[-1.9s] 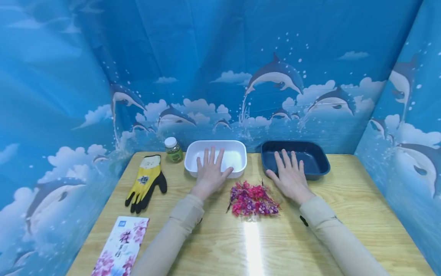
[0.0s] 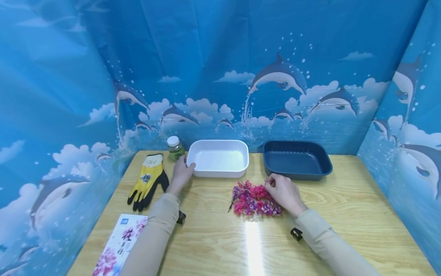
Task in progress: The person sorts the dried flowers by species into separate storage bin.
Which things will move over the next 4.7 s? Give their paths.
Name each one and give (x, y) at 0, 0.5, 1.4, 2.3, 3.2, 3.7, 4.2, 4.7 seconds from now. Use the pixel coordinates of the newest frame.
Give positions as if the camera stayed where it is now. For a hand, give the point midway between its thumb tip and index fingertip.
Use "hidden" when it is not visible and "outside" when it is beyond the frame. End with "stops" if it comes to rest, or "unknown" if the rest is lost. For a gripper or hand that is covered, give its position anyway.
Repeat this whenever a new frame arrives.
purple dried flower sprig: (269, 205) (269, 205) (269, 208) (270, 192) (229, 164) (220, 157) (209, 155) (203, 163)
right hand: (266, 185) (266, 180) (264, 201) (266, 175) (227, 152) (220, 145) (209, 144) (206, 145)

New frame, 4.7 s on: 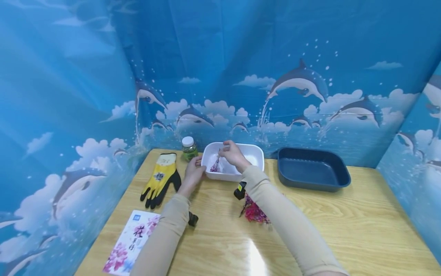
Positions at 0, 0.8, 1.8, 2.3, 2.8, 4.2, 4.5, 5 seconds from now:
purple dried flower sprig: (246, 204) (246, 204) (246, 204) (246, 208) (245, 204) (244, 207) (244, 207) (247, 194)
right hand: (220, 148) (234, 148) (235, 198) (245, 204) (244, 204) (239, 209) (241, 209) (238, 198)

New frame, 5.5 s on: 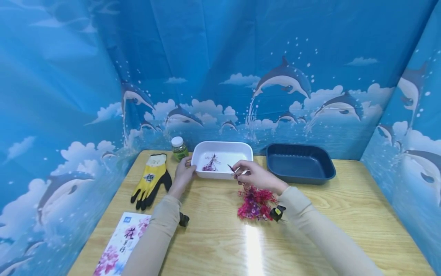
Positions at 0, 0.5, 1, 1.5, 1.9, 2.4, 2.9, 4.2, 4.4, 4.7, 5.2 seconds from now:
purple dried flower sprig: (239, 176) (237, 162) (232, 159) (229, 159) (227, 162) (219, 169) stops
purple dried flower sprig: (254, 209) (254, 209) (254, 209) (254, 209) (254, 209) (254, 209) (254, 209) (255, 210) (257, 210) (262, 208) (264, 201)
right hand: (234, 175) (233, 161) (228, 159) (226, 160) (223, 160) (223, 161) (231, 159) (246, 190) (246, 196) (252, 192) (254, 188)

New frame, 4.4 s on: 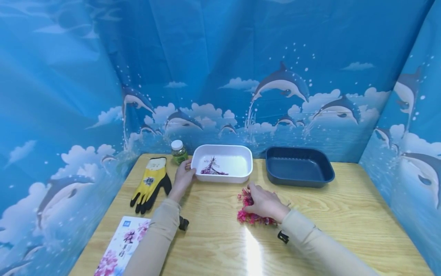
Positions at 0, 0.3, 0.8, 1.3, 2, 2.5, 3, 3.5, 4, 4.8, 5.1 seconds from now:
purple dried flower sprig: (256, 213) (262, 211) (264, 204) (264, 193) (261, 185) (250, 170) (249, 163) (247, 158) (243, 154) (235, 153) (233, 153)
right hand: (245, 199) (251, 196) (254, 191) (255, 178) (253, 174) (244, 167) (242, 161) (242, 158) (238, 155) (233, 157) (229, 156)

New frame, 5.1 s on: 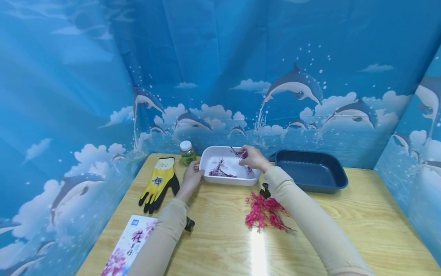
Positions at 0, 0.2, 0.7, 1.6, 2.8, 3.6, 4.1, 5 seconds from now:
purple dried flower sprig: (243, 156) (247, 174) stops
bright pink dried flower sprig: (272, 205) (272, 205) (272, 205) (272, 205) (272, 205) (272, 205) (295, 217) (295, 219)
left hand: (200, 165) (201, 165) (201, 165) (198, 160) (267, 170) (293, 212) (291, 212) (294, 216)
right hand: (238, 158) (237, 155) (243, 148) (280, 135) (342, 149) (348, 168) (343, 176) (336, 175)

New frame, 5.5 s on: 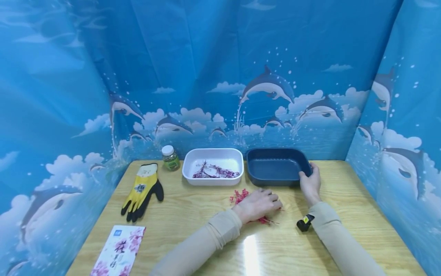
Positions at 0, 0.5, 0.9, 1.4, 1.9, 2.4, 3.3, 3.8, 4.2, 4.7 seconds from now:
bright pink dried flower sprig: (272, 202) (275, 194) (271, 188) (269, 190) (267, 189) (268, 185) (257, 164) stops
left hand: (276, 208) (279, 194) (276, 183) (271, 175) (268, 174) (267, 171) (258, 152) stops

